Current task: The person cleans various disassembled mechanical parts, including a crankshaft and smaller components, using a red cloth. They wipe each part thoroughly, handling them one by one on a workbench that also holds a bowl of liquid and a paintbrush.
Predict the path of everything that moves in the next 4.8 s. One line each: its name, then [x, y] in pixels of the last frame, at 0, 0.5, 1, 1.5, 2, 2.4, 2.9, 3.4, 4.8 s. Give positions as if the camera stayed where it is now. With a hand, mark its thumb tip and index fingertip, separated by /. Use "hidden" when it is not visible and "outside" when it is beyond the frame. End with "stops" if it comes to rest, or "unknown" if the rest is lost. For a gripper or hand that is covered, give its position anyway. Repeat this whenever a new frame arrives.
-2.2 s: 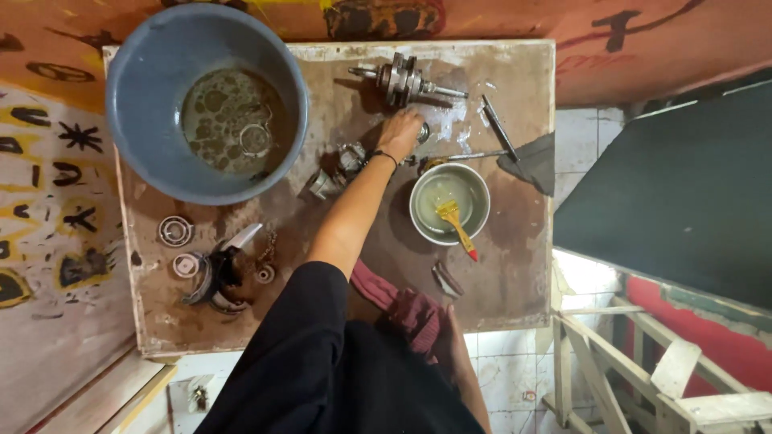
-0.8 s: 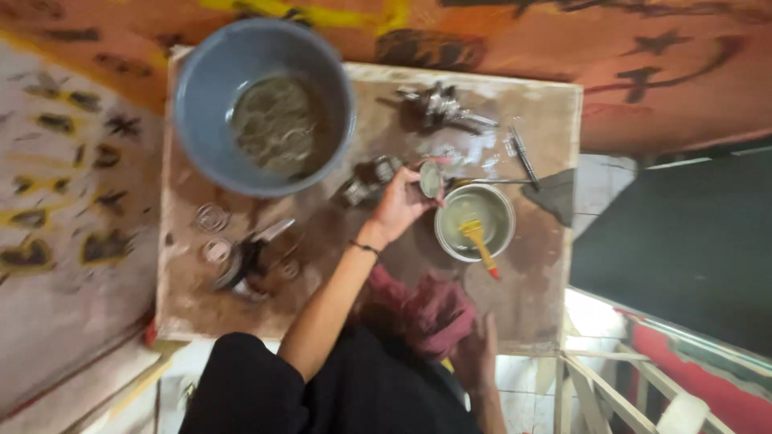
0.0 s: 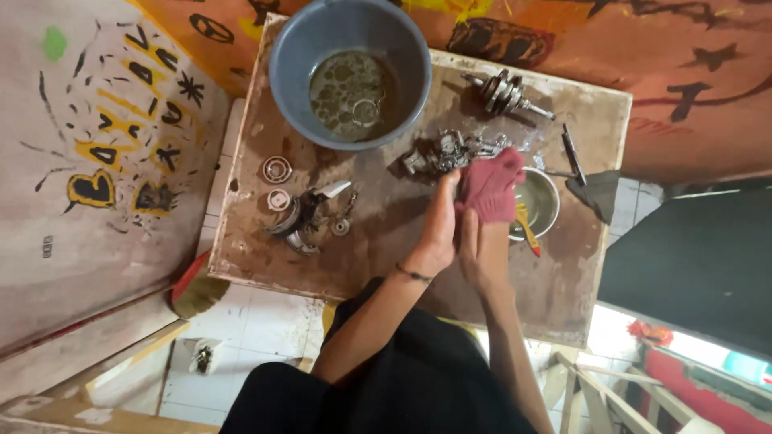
red cloth: [492, 187] [465, 210] [472, 204] [475, 179] [484, 174] [477, 180] [480, 198] [482, 198] [494, 191]
round metal cap: [451, 161] [428, 175] [414, 162] [445, 165] hidden hidden hidden hidden [449, 185]
left hand: [454, 175]/[477, 168] [404, 139]/[445, 159] [386, 130]/[434, 136] [424, 147]/[468, 154] [435, 149]/[474, 149] [443, 142]/[484, 165] [446, 147]/[490, 156] [443, 150]/[489, 156] [443, 161]/[477, 146]
right hand: [472, 213]/[473, 184] [484, 221]/[481, 200] [511, 217]/[489, 191] [450, 198]/[454, 183] [465, 196]/[468, 186] [456, 192]/[464, 181] [459, 208]/[463, 198] [455, 222]/[459, 208] [478, 212]/[478, 199]

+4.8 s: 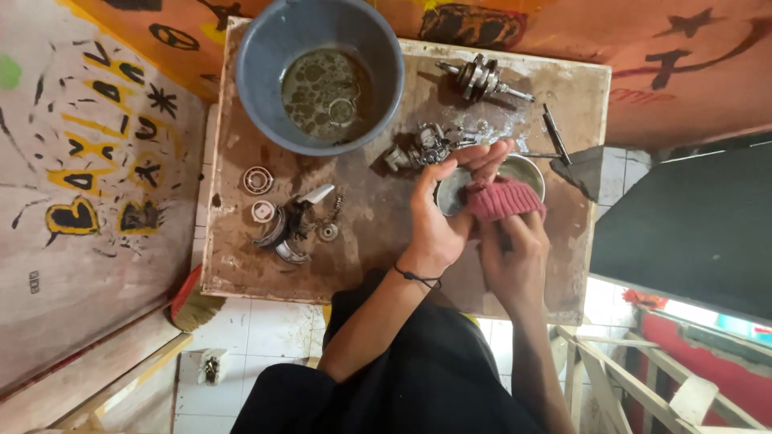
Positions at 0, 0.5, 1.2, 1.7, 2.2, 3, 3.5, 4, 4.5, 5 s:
red cloth: [502, 198] [503, 187] [488, 214] [503, 178] [500, 195] [471, 211] [475, 213] [490, 230] [482, 233] [481, 235]
round metal cap: [454, 193] [449, 179] [443, 162] [469, 172] [469, 192] [441, 183] [446, 185] [463, 196] [457, 185] [470, 186]
left hand: [448, 168]/[484, 152] [460, 164]/[507, 153] [427, 152]/[447, 119] [461, 153]/[474, 131] [469, 175]/[510, 156] [396, 144]/[457, 168] [421, 143]/[459, 171] [438, 152]/[474, 181] [425, 137]/[468, 167] [449, 150]/[481, 171]
right hand: [484, 220]/[485, 207] [483, 211]/[485, 201] [529, 224]/[503, 191] [492, 200]/[496, 158] [475, 218]/[492, 185] [457, 239]/[461, 250] [463, 238]/[460, 240] [486, 247]/[477, 240] [484, 246]/[476, 237] [468, 261]/[468, 248]

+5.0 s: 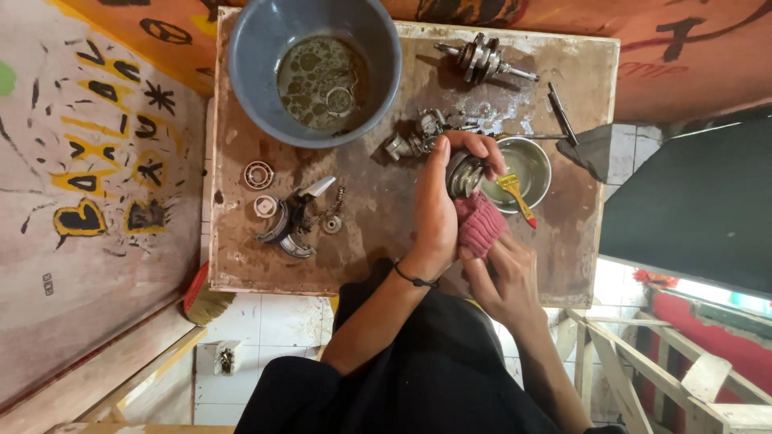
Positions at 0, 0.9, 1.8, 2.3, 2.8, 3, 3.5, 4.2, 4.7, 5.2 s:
red cloth: [479, 225] [511, 219] [523, 214] [509, 219] [494, 221] [522, 228] [501, 234] [467, 208] [468, 226] [507, 199]
round metal cap: [464, 176] [453, 167] [493, 191] [479, 175] [470, 173] [487, 182] [473, 182] [446, 171] [449, 176] [450, 179]
left hand: [440, 140]/[475, 160] [421, 133]/[460, 121] [529, 194]/[504, 158] [487, 161]/[482, 166] [469, 164]/[478, 167] [485, 163]/[491, 168] [510, 182]/[501, 189] [422, 131]/[446, 149] [413, 131]/[453, 151] [404, 138]/[459, 146]
right hand: [467, 253]/[466, 239] [516, 242]/[505, 231] [509, 227]/[500, 211] [508, 242]/[497, 240] [487, 249]/[481, 240] [524, 251]/[503, 252] [509, 256]/[496, 245] [465, 241]/[458, 244] [477, 253]/[461, 257] [511, 231]/[503, 207]

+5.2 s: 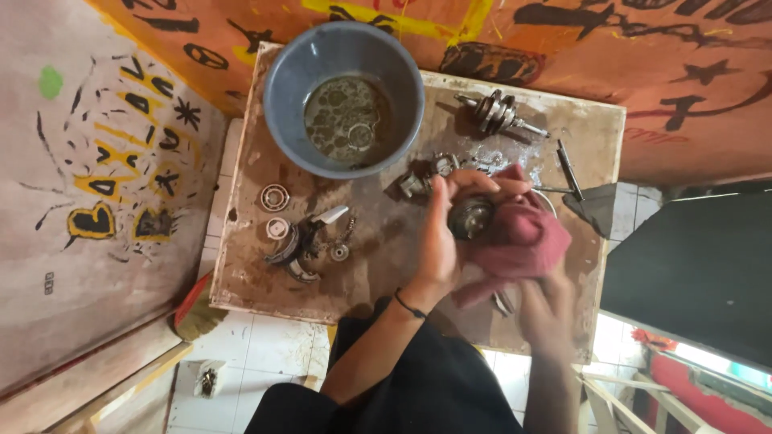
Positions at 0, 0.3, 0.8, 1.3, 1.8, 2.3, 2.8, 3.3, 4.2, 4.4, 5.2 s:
red cloth: [519, 241] [501, 230] [490, 242] [471, 218] [466, 216] [472, 201] [472, 213] [485, 222] [495, 205] [495, 203] [457, 229]
round metal cap: [470, 218] [484, 213] [510, 226] [464, 223] [469, 233] hidden hidden hidden hidden hidden hidden
left hand: [431, 177]/[481, 189] [469, 210]/[503, 166] [464, 265]/[440, 227] [434, 242]/[437, 222] [475, 267]/[445, 206] [446, 203]/[448, 182] [462, 223]/[461, 211] [479, 237]/[473, 224] [484, 233]/[470, 221] [475, 226]/[474, 214] [422, 178]/[442, 182]
right hand: [521, 272]/[514, 249] [491, 253]/[505, 209] [495, 236]/[522, 211] [483, 241]/[523, 219] [480, 253]/[478, 234] [512, 219]/[495, 224] [485, 227]/[475, 227] [505, 224]/[496, 205] [510, 222]/[502, 211] [499, 226]/[498, 215] [468, 252]/[472, 229]

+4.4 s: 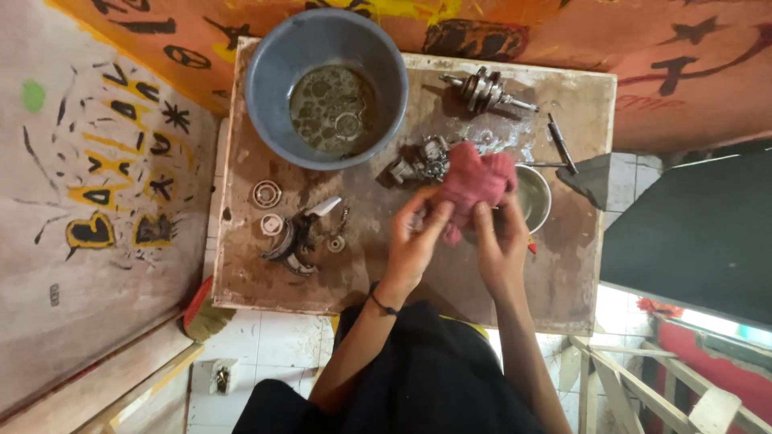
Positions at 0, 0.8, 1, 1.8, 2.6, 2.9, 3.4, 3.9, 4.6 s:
red cloth: [474, 183] [436, 212] [428, 212] [454, 221] [433, 248] [456, 242] [478, 260] [489, 222] [479, 248]
round metal cap: hidden hidden hidden hidden [478, 210] [447, 178] [434, 172] [453, 182] [437, 188]
left hand: [455, 208]/[454, 195] [398, 163]/[418, 165] [397, 176]/[406, 169] [436, 185]/[446, 165] [484, 209]/[483, 194] [448, 173]/[452, 169] [432, 161]/[440, 146] [431, 168]/[460, 148] [397, 171]/[443, 186]
right hand: [480, 206]/[479, 195] [449, 235]/[453, 211] [440, 224]/[460, 205] [451, 218]/[452, 190] [508, 205]/[481, 176] [507, 211]/[485, 204] [468, 270]/[465, 231] [471, 242]/[488, 202] [460, 258]/[454, 237]

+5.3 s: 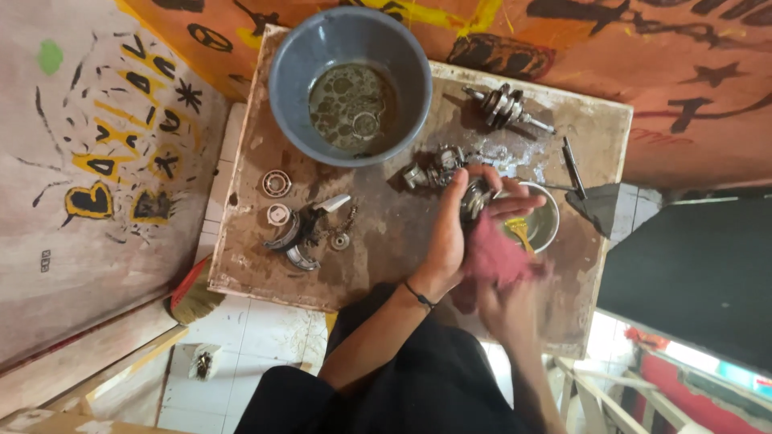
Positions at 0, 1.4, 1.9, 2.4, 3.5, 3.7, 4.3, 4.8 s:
red cloth: [497, 257] [485, 278] [520, 253] [522, 233] [492, 259] [499, 252] [499, 256] [495, 264]
round metal cap: [475, 201] [478, 212] [490, 219] [487, 209] [478, 200] [479, 193] [474, 203] [476, 203]
left hand: [455, 168]/[494, 194] [458, 164]/[498, 217] [458, 187]/[505, 218] [468, 171]/[507, 200] [460, 163]/[498, 192] [457, 163]/[494, 188] [456, 174]/[492, 195] [451, 170]/[490, 192]
right hand: [481, 274]/[476, 245] [492, 282]/[482, 247] [497, 262]/[503, 240] [497, 246]/[501, 209] [475, 267]/[482, 240] [498, 251]/[495, 226] [486, 264]/[484, 236] [489, 272]/[490, 250]

